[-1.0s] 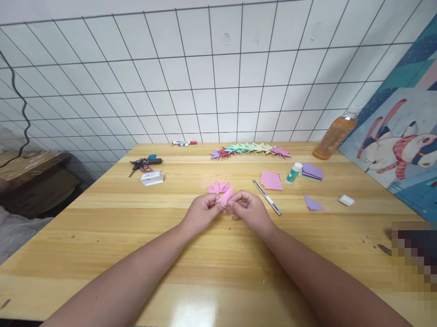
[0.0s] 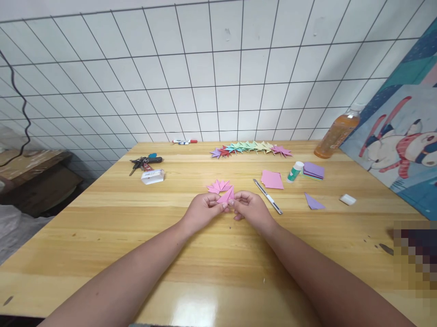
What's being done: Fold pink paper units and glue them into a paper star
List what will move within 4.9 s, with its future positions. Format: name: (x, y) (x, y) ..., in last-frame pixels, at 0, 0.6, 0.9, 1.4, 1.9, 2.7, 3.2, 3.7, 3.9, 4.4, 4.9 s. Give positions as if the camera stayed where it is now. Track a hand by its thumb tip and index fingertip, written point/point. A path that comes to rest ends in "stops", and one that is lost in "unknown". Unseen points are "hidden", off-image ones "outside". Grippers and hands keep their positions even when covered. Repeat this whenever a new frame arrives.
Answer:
small pink folded paper unit: (227, 198) (227, 198) (227, 199) (225, 198) (226, 198) (231, 211) stops

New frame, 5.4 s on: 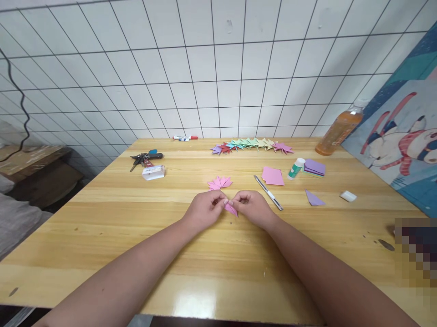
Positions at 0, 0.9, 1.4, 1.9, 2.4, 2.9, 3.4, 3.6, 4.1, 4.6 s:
right hand: (230, 203)/(233, 209) (234, 198)/(234, 202) (234, 199)/(234, 201) (235, 202)/(234, 205) (232, 204)/(234, 207) (232, 203)/(231, 206) (232, 201)/(233, 205) (233, 200)/(233, 204) (235, 198)/(235, 202) (230, 205)/(228, 193)

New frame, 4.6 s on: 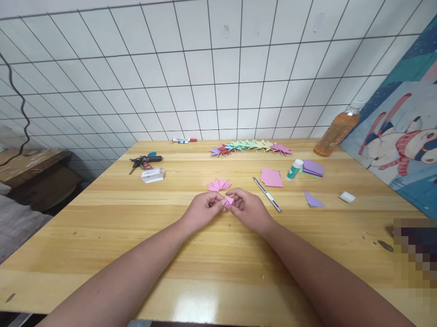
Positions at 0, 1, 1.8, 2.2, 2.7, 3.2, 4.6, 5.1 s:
small pink folded paper unit: (228, 203) (228, 203) (225, 204) (223, 208) (223, 208) (223, 209) (219, 212) (220, 205)
left hand: (226, 202)/(226, 206) (226, 202)/(225, 200) (222, 200)/(225, 196) (226, 201)/(224, 201) (226, 202)/(224, 200) (226, 202)/(224, 198) (226, 202)/(223, 198) (222, 196)/(219, 192)
right hand: (229, 207)/(226, 195) (234, 203)/(225, 195) (240, 202)/(227, 199) (234, 205)/(226, 204) (230, 205)/(227, 200) (233, 205)/(224, 203) (228, 210)/(221, 211) (229, 206)/(228, 209)

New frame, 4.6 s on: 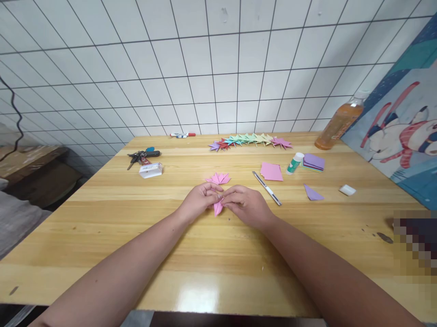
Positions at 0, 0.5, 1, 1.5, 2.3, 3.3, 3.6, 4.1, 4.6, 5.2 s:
small pink folded paper unit: (218, 206) (219, 199) (223, 200) (223, 200) (223, 197) (221, 196) (224, 197) stops
left hand: (225, 196)/(222, 192) (221, 190)/(218, 186) (225, 193)/(222, 189) (226, 195)/(226, 187) (227, 205)/(227, 190) (225, 194)/(225, 185) (228, 198)/(227, 183) (227, 203)/(226, 186) (226, 199)/(224, 184) (226, 198)/(222, 184)
right hand: (227, 204)/(221, 205) (228, 201)/(227, 203) (228, 200)/(227, 203) (229, 199)/(225, 195) (227, 199)/(224, 196) (230, 197)/(223, 193) (228, 196)/(228, 198) (227, 199)/(227, 199) (232, 194)/(232, 199) (230, 197)/(230, 201)

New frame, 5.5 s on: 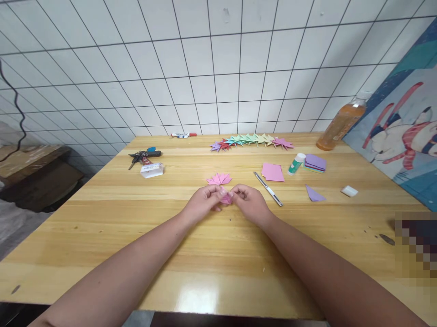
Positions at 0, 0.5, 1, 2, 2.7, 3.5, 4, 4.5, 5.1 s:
small pink folded paper unit: (226, 197) (227, 198) (229, 206) (226, 198) (225, 197) (224, 193) stops
left hand: (227, 192)/(228, 197) (231, 200)/(226, 200) (232, 208)/(230, 207) (230, 199)/(225, 201) (229, 199)/(226, 200) (226, 193)/(223, 193) (227, 194)/(225, 194) (228, 195)/(225, 197) (231, 203)/(228, 198)
right hand: (231, 194)/(230, 199) (231, 196)/(230, 197) (231, 194)/(228, 197) (226, 200)/(227, 186) (233, 200)/(227, 195) (238, 198)/(227, 197) (234, 196)/(230, 190) (231, 195)/(229, 194) (230, 200)/(229, 196)

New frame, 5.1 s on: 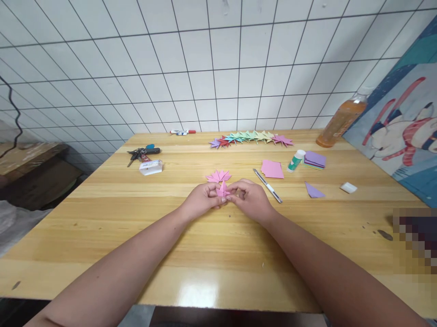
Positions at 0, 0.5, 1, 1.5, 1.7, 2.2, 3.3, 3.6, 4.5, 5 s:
small pink folded paper unit: (223, 191) (223, 192) (223, 191) (224, 192) (225, 193) (225, 193) (245, 178) (247, 181) stops
partly assembled pink paper star: (219, 176) (219, 176) (219, 176) (219, 176) (219, 176) (219, 176) (219, 175) (220, 176) (221, 183) (227, 206)
green and white glue stick: (296, 160) (296, 160) (296, 160) (296, 160) (296, 160) (296, 160) (296, 160) (296, 160) (291, 175) (261, 204)
left hand: (231, 200)/(227, 195) (230, 200)/(227, 197) (229, 198)/(226, 195) (230, 199)/(227, 197) (231, 199)/(228, 198) (232, 198)/(226, 197) (209, 185)/(220, 180) (209, 189)/(223, 180) (214, 199)/(224, 188) (232, 230)/(233, 214)
right hand: (230, 197)/(228, 193) (229, 197)/(231, 198) (228, 196)/(229, 194) (229, 194)/(229, 194) (229, 193)/(231, 194) (228, 198)/(232, 199) (250, 177)/(248, 182) (292, 165)/(301, 162) (289, 174)/(295, 170) (256, 203)/(259, 206)

